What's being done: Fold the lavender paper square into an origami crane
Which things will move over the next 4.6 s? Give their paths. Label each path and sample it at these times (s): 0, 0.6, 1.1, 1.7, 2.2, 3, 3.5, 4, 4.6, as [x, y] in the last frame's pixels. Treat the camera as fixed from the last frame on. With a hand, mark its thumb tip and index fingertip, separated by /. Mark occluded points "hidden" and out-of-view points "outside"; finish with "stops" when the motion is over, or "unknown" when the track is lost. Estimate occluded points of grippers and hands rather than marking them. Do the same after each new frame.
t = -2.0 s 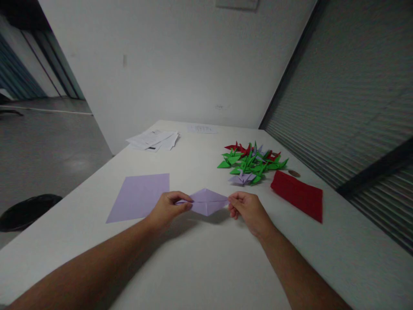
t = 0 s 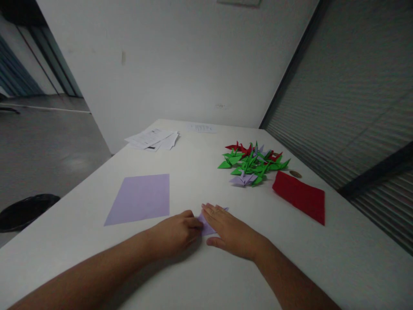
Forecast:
partly folded lavender origami paper: [207, 224] [211, 222] [214, 221] [215, 220] [209, 214] [207, 215] [208, 216] [210, 210] [205, 196]
left hand: [199, 239]/[196, 244] [204, 248]/[211, 231] [207, 254]/[218, 227] [208, 257]/[217, 228] [208, 257]/[214, 223] [197, 246]/[206, 225] [191, 224]/[200, 223] [204, 219]/[204, 217] [202, 208]/[195, 201]
right hand: [207, 243]/[200, 213] [223, 237]/[214, 208] [227, 237]/[219, 208] [219, 224]/[215, 200] [214, 230]/[210, 204] [217, 226]/[214, 202] [221, 215]/[214, 208] [220, 209]/[224, 214] [209, 219]/[207, 203]

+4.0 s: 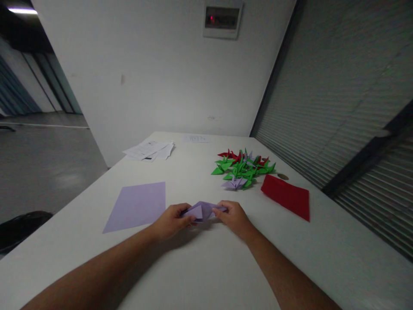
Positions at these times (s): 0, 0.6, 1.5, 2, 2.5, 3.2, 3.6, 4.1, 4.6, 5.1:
partly folded lavender origami paper: [202, 211] [196, 197] [192, 205] stops
left hand: [197, 218]/[197, 217] [194, 208]/[188, 203] [190, 205]/[188, 196] [191, 205]/[190, 210] [188, 214]/[189, 205] [191, 218]/[190, 201] [193, 220]/[192, 200] stops
right hand: [212, 209]/[215, 215] [200, 218]/[199, 203] [197, 219]/[196, 222] [200, 220]/[198, 222] [204, 216]/[202, 219] [201, 229]/[199, 215] [198, 236]/[198, 215] [200, 233]/[198, 216] stops

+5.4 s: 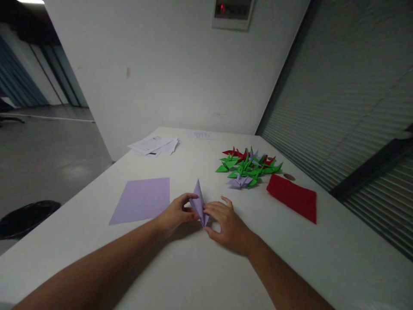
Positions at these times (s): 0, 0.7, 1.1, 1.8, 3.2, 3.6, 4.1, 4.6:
left hand: [201, 218]/[198, 199] [200, 218]/[198, 198] [200, 216]/[197, 197] [200, 217]/[197, 197] [201, 215]/[195, 196] [199, 219]/[197, 198] [194, 212]/[194, 203] [196, 213]/[193, 203]
right hand: [207, 229]/[201, 214] [207, 228]/[201, 213] [206, 226]/[200, 218] [205, 227]/[199, 219] [206, 219]/[198, 217] [208, 219]/[200, 216] [207, 222]/[199, 220] [210, 223]/[206, 210]

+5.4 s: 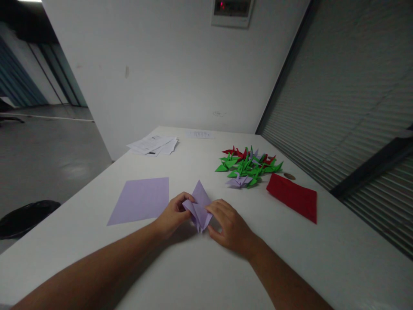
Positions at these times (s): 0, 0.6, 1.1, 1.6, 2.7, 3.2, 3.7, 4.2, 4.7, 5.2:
left hand: [198, 213]/[193, 203] [197, 218]/[192, 202] [198, 221]/[190, 200] [200, 220]/[189, 189] [203, 219]/[192, 202] stops
right hand: [210, 224]/[203, 212] [207, 224]/[203, 214] [208, 223]/[203, 213] [211, 218]/[205, 210] [210, 207]/[213, 190] [211, 208]/[212, 201] [210, 208]/[213, 203] stops

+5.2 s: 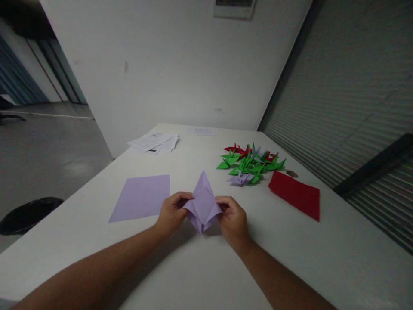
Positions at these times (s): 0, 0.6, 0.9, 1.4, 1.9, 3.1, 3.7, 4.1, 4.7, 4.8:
left hand: [193, 207]/[193, 201] [194, 205]/[193, 201] [195, 204]/[191, 200] [194, 204]/[190, 196] [196, 204]/[190, 190] [197, 210]/[194, 200] [198, 207]/[193, 204] [196, 208]/[193, 203] [195, 203]/[192, 199] [195, 202]/[191, 198]
right hand: [212, 207]/[215, 204] [211, 204]/[213, 204] [210, 203]/[212, 205] [210, 205]/[215, 198] [207, 210]/[211, 197] [211, 209]/[211, 206] [213, 210]/[212, 205] [214, 210]/[212, 204] [208, 206]/[209, 208] [208, 207]/[208, 209]

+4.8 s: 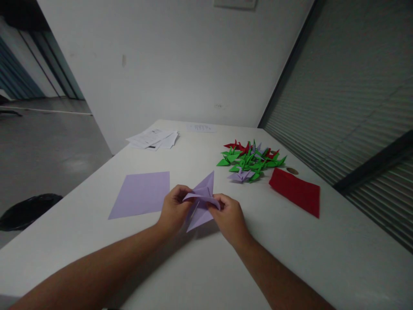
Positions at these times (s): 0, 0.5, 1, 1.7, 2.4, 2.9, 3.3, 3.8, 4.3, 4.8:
right hand: [208, 204]/[209, 206] [206, 207]/[214, 195] [204, 207]/[212, 191] [206, 209]/[214, 194] [208, 211]/[214, 191] [209, 211]/[214, 192] [208, 211]/[213, 192] [208, 210]/[214, 192] [209, 203]/[217, 194] [208, 206]/[212, 194]

